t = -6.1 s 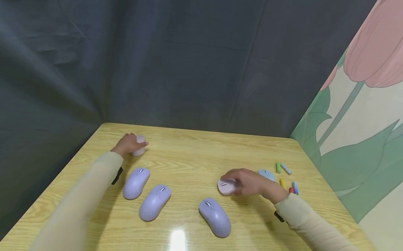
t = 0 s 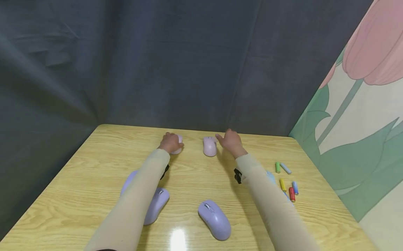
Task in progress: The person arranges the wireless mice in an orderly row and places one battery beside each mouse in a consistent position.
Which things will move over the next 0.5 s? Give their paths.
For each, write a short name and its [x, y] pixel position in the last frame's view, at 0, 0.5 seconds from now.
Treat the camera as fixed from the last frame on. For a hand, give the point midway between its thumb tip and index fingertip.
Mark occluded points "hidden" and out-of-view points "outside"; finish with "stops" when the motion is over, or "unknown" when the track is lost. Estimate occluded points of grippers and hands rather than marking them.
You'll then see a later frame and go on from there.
right hand: [226, 135] [242, 135]

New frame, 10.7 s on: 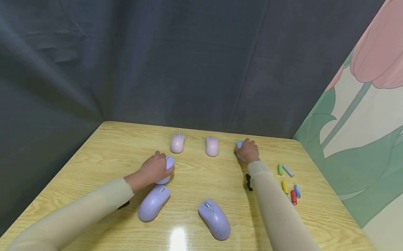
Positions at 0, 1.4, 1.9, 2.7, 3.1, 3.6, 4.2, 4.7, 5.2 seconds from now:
purple wireless mouse: [165, 170] [175, 169] stops
purple wireless mouse: [215, 219] [215, 219] [215, 219] [215, 219] [215, 219] [215, 219] [214, 220] [214, 220] [214, 208]
left hand: [172, 165] [183, 166] stops
right hand: [247, 145] [247, 145] [246, 144] [242, 146] [230, 162] [212, 198] [209, 212] [209, 211] [212, 199]

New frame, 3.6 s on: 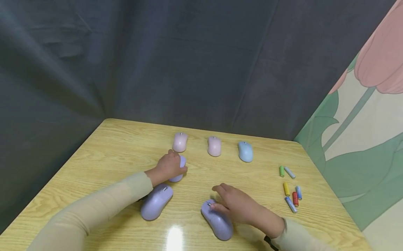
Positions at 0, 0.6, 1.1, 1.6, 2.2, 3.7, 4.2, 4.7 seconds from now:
purple wireless mouse: [217, 220] [217, 220] [217, 220] [217, 208] [218, 179] [215, 171] stops
right hand: [216, 198] [212, 212] [212, 212] [215, 199] [221, 171] [217, 162] [218, 161] [192, 187]

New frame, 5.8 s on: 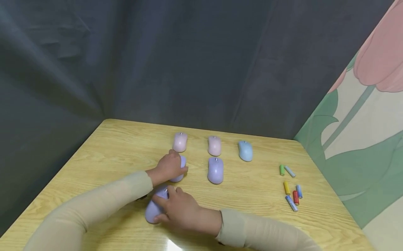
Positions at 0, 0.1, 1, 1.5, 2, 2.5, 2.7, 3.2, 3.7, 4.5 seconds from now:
purple wireless mouse: [159, 205] [161, 206] [174, 204] [175, 205] [177, 205] [180, 204] [182, 203] [199, 192] [225, 174] [247, 174]
right hand: [158, 209] [160, 209] [177, 201] [176, 203] [180, 200] [185, 200] [187, 200] [203, 186] [229, 172] [251, 169]

